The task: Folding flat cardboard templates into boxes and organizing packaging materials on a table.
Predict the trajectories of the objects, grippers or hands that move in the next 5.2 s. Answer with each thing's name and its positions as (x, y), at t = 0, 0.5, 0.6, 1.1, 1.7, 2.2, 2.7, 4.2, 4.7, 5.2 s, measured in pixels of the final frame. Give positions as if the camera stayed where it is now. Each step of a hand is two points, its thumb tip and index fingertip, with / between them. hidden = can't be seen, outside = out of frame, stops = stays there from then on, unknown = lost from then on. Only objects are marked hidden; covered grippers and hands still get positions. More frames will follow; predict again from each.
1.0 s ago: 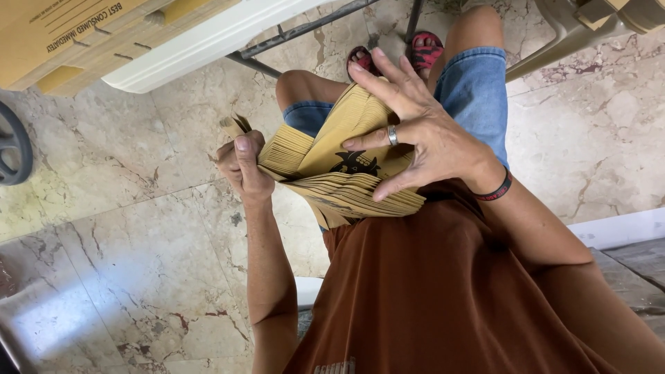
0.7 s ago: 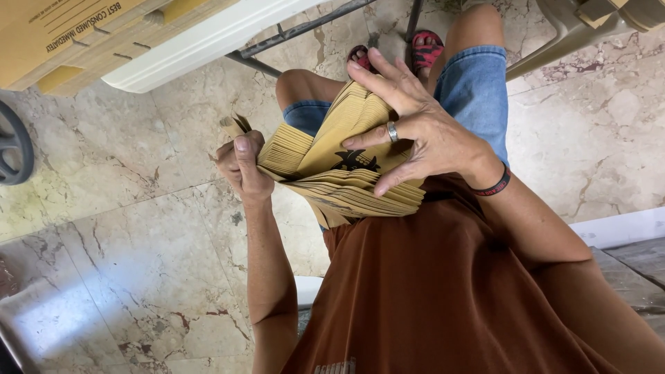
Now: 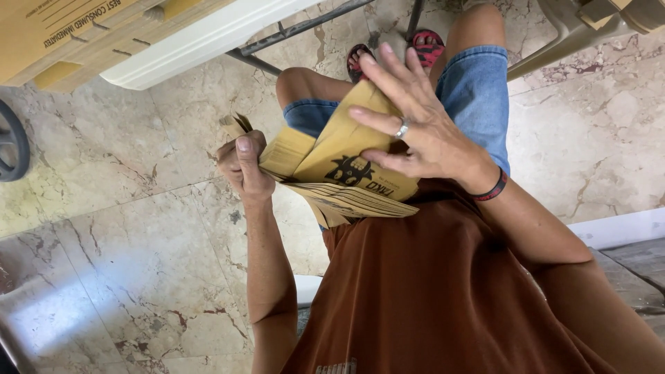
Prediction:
thick stack of flat printed cardboard box templates: (332, 159) (330, 161) (329, 162) (330, 160) (329, 161) (329, 161) (330, 154) (335, 154) (336, 167) (334, 116)
left hand: (244, 139)/(247, 173) (245, 135)/(247, 168) (245, 136)/(248, 170) (246, 135)/(247, 170) (249, 133)/(250, 167) (249, 134)/(249, 168) (250, 125)/(255, 163) (302, 132)/(295, 81) (305, 154)/(301, 89) (247, 159)/(219, 75)
right hand: (359, 153)/(343, 129) (366, 213)/(334, 153) (363, 207)/(335, 154) (366, 194)/(339, 150) (368, 177)/(327, 153) (358, 208)/(329, 154) (351, 152)/(335, 142) outside unknown

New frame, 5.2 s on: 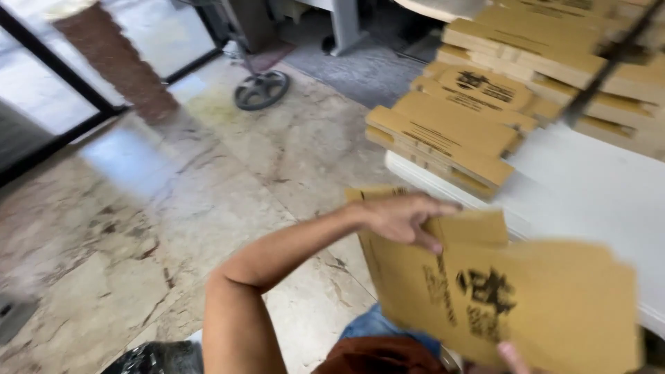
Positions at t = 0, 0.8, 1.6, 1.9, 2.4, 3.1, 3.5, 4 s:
thick stack of flat printed cardboard box templates: (483, 291) outside outside (489, 92) (450, 115) stops
left hand: (440, 252)/(468, 217) (620, 198)/(610, 167) (571, 166)/(582, 118) (420, 77)/(447, 52) (383, 131)/(381, 94) (368, 130)/(384, 105) (369, 122)/(392, 74) (475, 175)/(528, 191)
right hand: (560, 358)/(585, 331) outside outside (564, 115)/(580, 125) (453, 166)/(509, 158) (476, 183)/(497, 171) (504, 179)/(535, 159) (626, 257)/(623, 296)

